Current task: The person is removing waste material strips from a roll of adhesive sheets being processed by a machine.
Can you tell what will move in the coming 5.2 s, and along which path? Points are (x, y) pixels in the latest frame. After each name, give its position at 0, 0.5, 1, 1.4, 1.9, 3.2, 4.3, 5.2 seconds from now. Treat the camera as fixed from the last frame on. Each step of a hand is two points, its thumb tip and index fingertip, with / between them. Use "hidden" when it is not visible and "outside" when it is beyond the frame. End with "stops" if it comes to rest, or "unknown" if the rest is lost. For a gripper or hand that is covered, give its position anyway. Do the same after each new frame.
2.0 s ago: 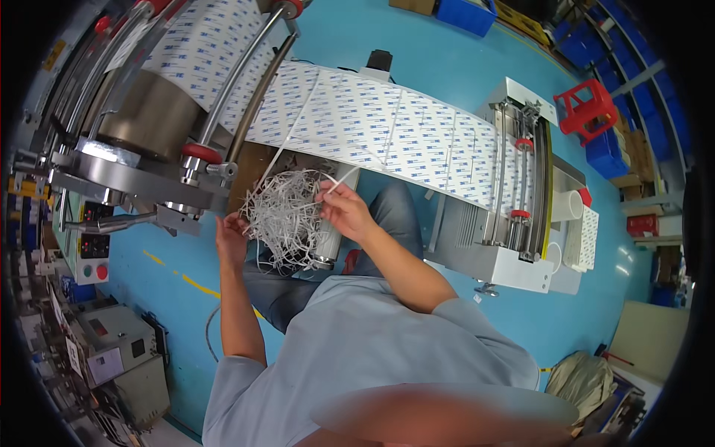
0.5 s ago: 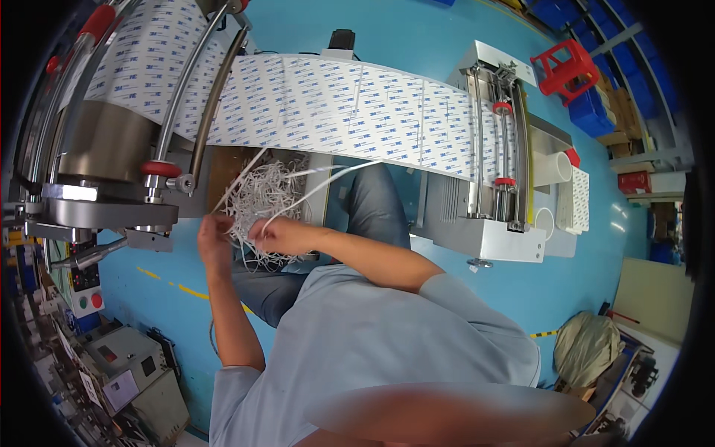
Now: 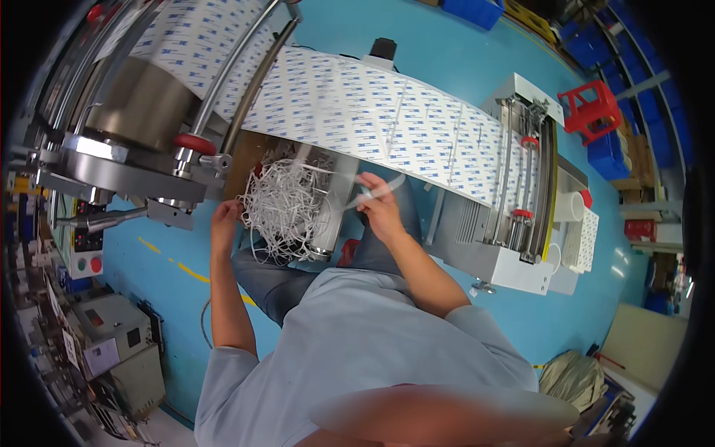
thin white waste strips: (363, 199) (330, 193) (307, 169) (306, 187) (314, 173) (305, 178) (309, 189) (316, 186)
left hand: (234, 204)/(239, 204) (343, 190)/(331, 170) (310, 166)/(321, 173) (263, 189)/(274, 197) (249, 196)/(253, 200) (320, 189)/(290, 160) (298, 199)/(294, 195) (279, 212)/(275, 217)
right hand: (362, 199)/(364, 177) (306, 229)/(301, 216) (350, 200)/(344, 185) (335, 198)/(331, 164) (312, 176)/(305, 180) (287, 191)/(285, 188) (346, 176)/(329, 181) (324, 201)/(318, 176)

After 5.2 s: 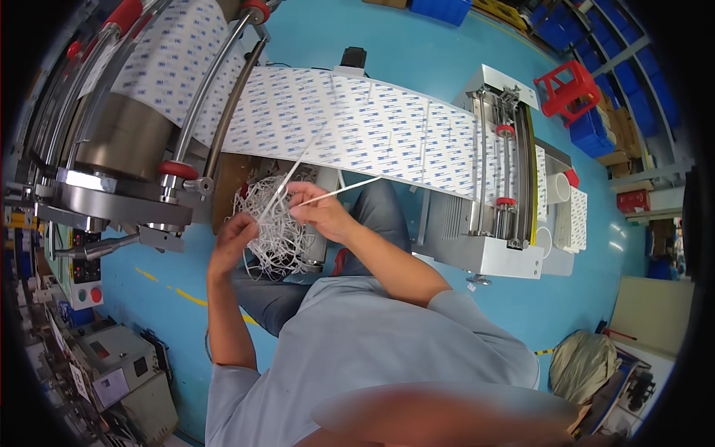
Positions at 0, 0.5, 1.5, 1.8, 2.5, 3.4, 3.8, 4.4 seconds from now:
thin white waste strips: (288, 199) (298, 200) (321, 215) (320, 207) (306, 211) (314, 221) (307, 219) (274, 191)
left hand: (257, 227)/(254, 232) (226, 237)/(236, 240) (284, 174)/(290, 181) (262, 193)/(265, 201) (210, 224)/(218, 223) (235, 225)/(235, 230) (228, 243)/(231, 246) (213, 238)/(212, 235)
right hand: (296, 212)/(290, 189) (284, 191)/(276, 197) (347, 196)/(341, 180) (335, 199)/(325, 181) (359, 192)/(352, 179) (342, 188)/(333, 192) (312, 200)/(308, 196) (263, 203)/(267, 203)

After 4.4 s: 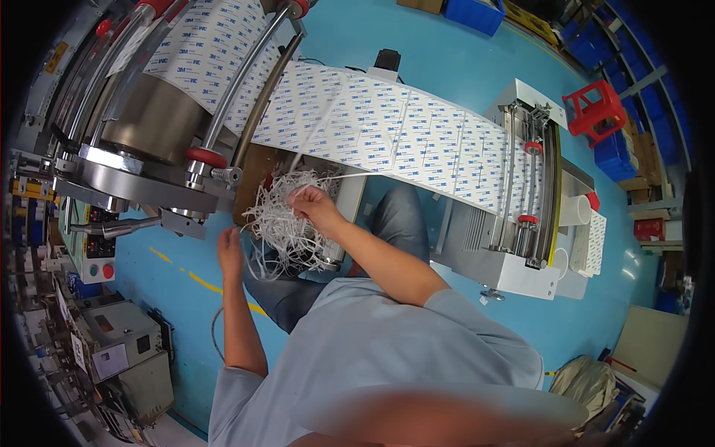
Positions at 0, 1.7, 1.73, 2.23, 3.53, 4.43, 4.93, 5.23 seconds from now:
thin white waste strips: (302, 190) (297, 204) (298, 204) (295, 188) (294, 195) (326, 194) (324, 179) (300, 195)
left hand: (236, 230)/(234, 227) (308, 210)/(302, 207) (306, 208)/(302, 207) (288, 192)/(295, 192) (244, 222)/(258, 221) (336, 204)/(326, 187) (321, 186)/(327, 188) (290, 203)/(295, 204)
right hand: (291, 201)/(295, 201) (281, 238)/(274, 221) (285, 237)/(279, 219) (343, 216)/(337, 205) (300, 209)/(295, 181) (300, 220)/(297, 205) (310, 218)/(306, 201) (320, 212)/(314, 193)

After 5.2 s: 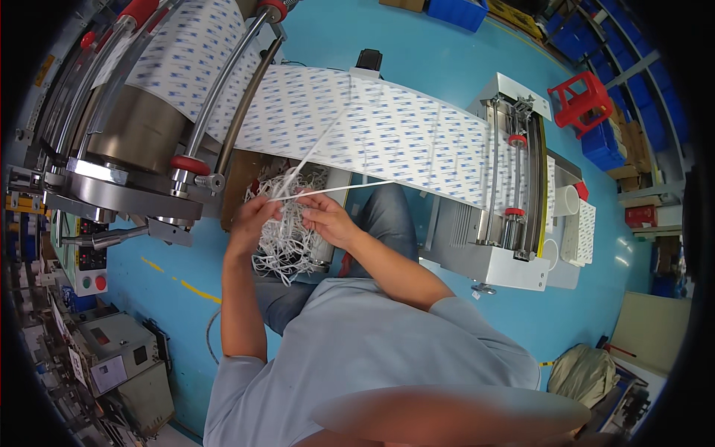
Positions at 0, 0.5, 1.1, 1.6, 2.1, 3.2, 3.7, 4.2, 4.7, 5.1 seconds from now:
thin white waste strips: (284, 197) (274, 201) (288, 198) (291, 197) (243, 238) (288, 189) (288, 189) (298, 185) (334, 184) (348, 181)
left hand: (274, 205)/(279, 206) (242, 231)/(250, 236) (228, 215)/(242, 216) (225, 222)/(235, 220) (190, 247)/(202, 247) (280, 195)/(281, 196) (277, 199)/(279, 200) (237, 235)/(239, 237) (243, 221)/(244, 217) (354, 182)/(343, 162)
right hand: (305, 213)/(298, 195) (291, 202)/(280, 177) (299, 199)/(297, 187) (302, 193)/(299, 188) (239, 242)/(234, 244) (305, 231)/(304, 225) (327, 217)/(324, 213) (300, 198)/(292, 174) (323, 181)/(313, 189) (333, 182)/(326, 177)

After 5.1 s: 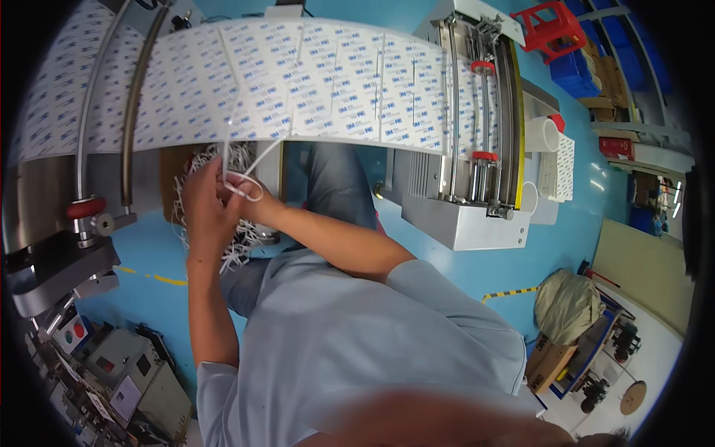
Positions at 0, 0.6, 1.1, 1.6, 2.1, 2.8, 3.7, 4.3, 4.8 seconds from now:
thin white waste strips: (236, 184) (229, 152) (217, 174) (225, 174) (211, 172) (177, 212) (213, 164) (224, 193) (177, 227)
left hand: (241, 187)/(220, 162) (232, 145)/(228, 144) (197, 202)/(199, 196) (199, 192)/(203, 184) (187, 189)/(189, 183) (144, 245)/(151, 241) (303, 149)/(304, 137) (191, 207)/(200, 204) (149, 251)/(152, 243)
right hand: (219, 190)/(209, 185) (228, 160)/(226, 157) (222, 183)/(213, 156) (222, 168)/(218, 167) (205, 170)/(203, 169) (163, 226)/(168, 227) (269, 213)/(261, 209) (207, 207)/(199, 182) (160, 245)/(155, 244)

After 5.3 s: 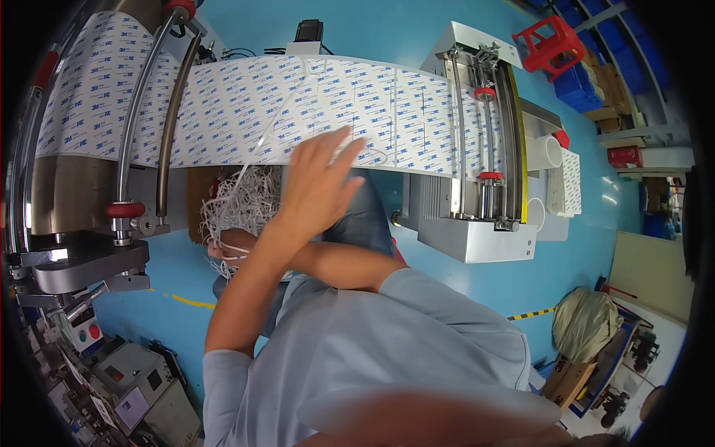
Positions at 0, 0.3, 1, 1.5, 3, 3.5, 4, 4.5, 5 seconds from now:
thin white waste strips: (227, 223) (227, 205) (226, 203) (227, 212) (225, 215) (219, 212) (206, 219) (201, 220) (177, 241)
left hand: (351, 177)/(355, 148) (354, 174)/(351, 168) (222, 197)/(215, 195) (197, 239)/(202, 241) (223, 225)/(221, 224) (194, 237)/(187, 230) (181, 237)/(184, 237) (190, 248)/(197, 250) (168, 273)/(170, 262)
right hand: (222, 252)/(219, 246) (241, 245)/(233, 242) (213, 252)/(206, 245) (229, 232)/(219, 214) (203, 275)/(193, 265) (210, 290)/(207, 284) (214, 229)/(205, 202) (190, 237)/(184, 215) (167, 251)/(163, 248)

